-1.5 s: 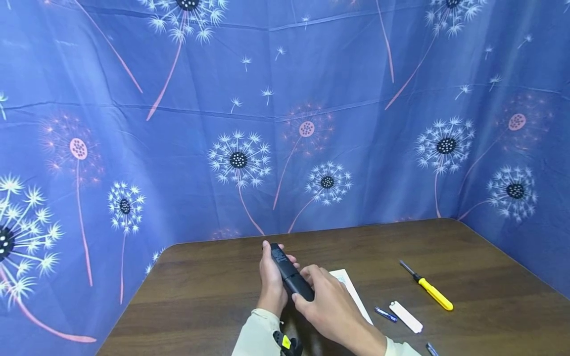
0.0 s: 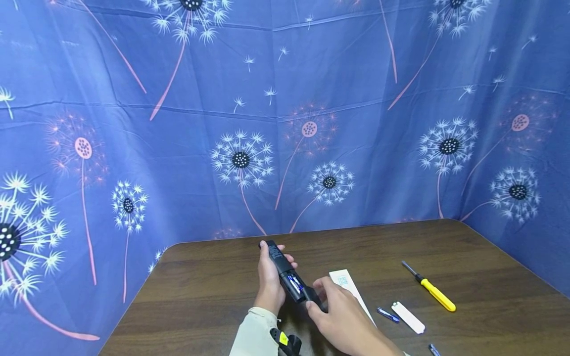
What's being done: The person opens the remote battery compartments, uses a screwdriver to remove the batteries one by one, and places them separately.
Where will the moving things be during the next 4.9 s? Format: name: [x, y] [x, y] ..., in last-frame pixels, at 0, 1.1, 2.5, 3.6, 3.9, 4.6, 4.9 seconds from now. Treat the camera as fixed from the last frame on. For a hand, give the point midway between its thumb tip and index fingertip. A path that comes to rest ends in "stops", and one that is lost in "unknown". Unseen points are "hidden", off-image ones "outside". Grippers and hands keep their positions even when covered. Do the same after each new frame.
black battery cover: [314, 299] [317, 335] [321, 346] [323, 347] [324, 347] [328, 344] [328, 344]
right hand: [313, 299] [321, 343] outside [329, 342] [331, 335] [357, 310] [367, 306]

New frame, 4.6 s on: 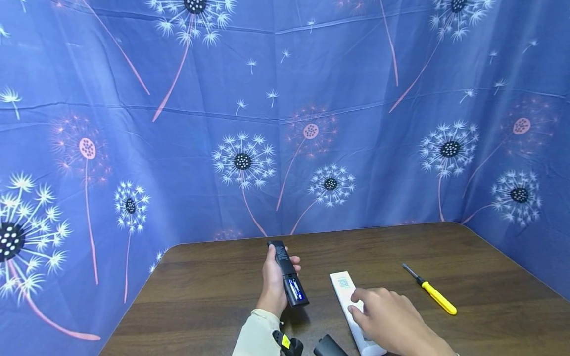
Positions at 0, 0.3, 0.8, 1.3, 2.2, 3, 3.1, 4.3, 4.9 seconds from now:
right hand: [358, 312] [368, 308] [383, 299] [390, 288] [408, 274] [427, 288] [430, 287] [418, 280] [418, 279]

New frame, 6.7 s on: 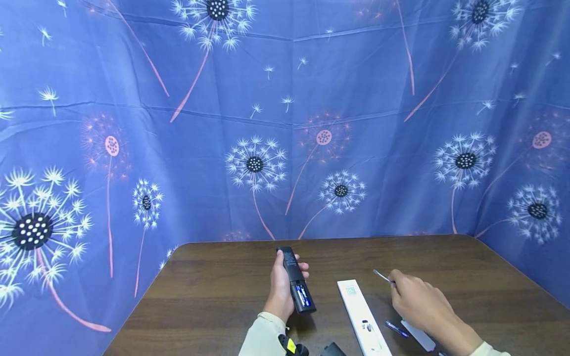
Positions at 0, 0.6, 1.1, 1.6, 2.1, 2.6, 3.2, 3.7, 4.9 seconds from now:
yellow-handled screwdriver: [403, 290] [398, 293] [397, 295] [387, 293] [377, 292] [367, 292] [358, 289] [351, 297] [345, 305]
right hand: [399, 289] [392, 292] [390, 292] [380, 292] [368, 291] [360, 294] [350, 292] [341, 299] [332, 309]

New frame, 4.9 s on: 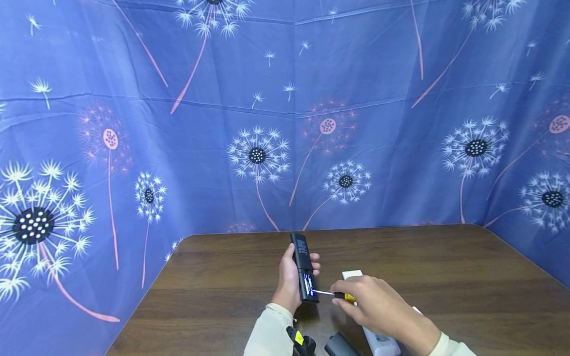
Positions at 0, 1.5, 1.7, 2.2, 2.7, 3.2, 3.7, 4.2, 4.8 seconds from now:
left hand: [304, 247] [313, 250] stops

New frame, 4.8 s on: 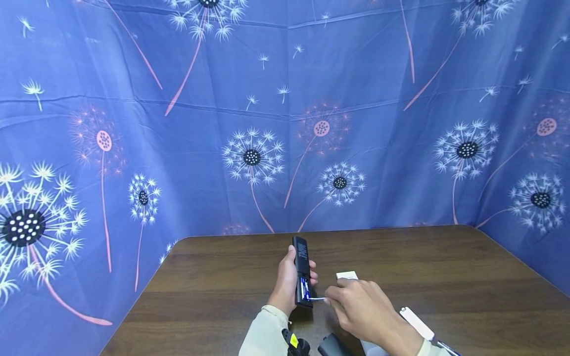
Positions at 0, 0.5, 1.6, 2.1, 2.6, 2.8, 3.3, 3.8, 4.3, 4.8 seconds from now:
blue battery: [306, 290] [307, 289] [310, 288] [311, 289] [309, 294] [311, 295] [328, 303] stops
right hand: [332, 305] [333, 305] [337, 303] [340, 303] [337, 306] [333, 309] [336, 309] [339, 306] [337, 302] [331, 292]

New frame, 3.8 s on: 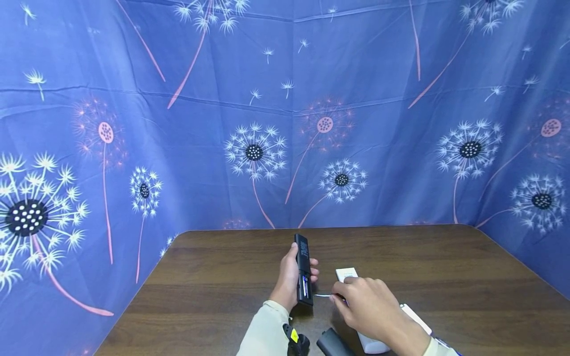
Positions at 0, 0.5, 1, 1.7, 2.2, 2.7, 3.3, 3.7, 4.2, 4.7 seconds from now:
yellow-handled screwdriver: [350, 298] [349, 296] [343, 285] [340, 279] [338, 273] [335, 274] stops
right hand: [339, 302] [337, 298] [331, 289] [330, 282] [327, 276] [326, 277] [325, 278] [325, 279] [328, 281] [329, 284]

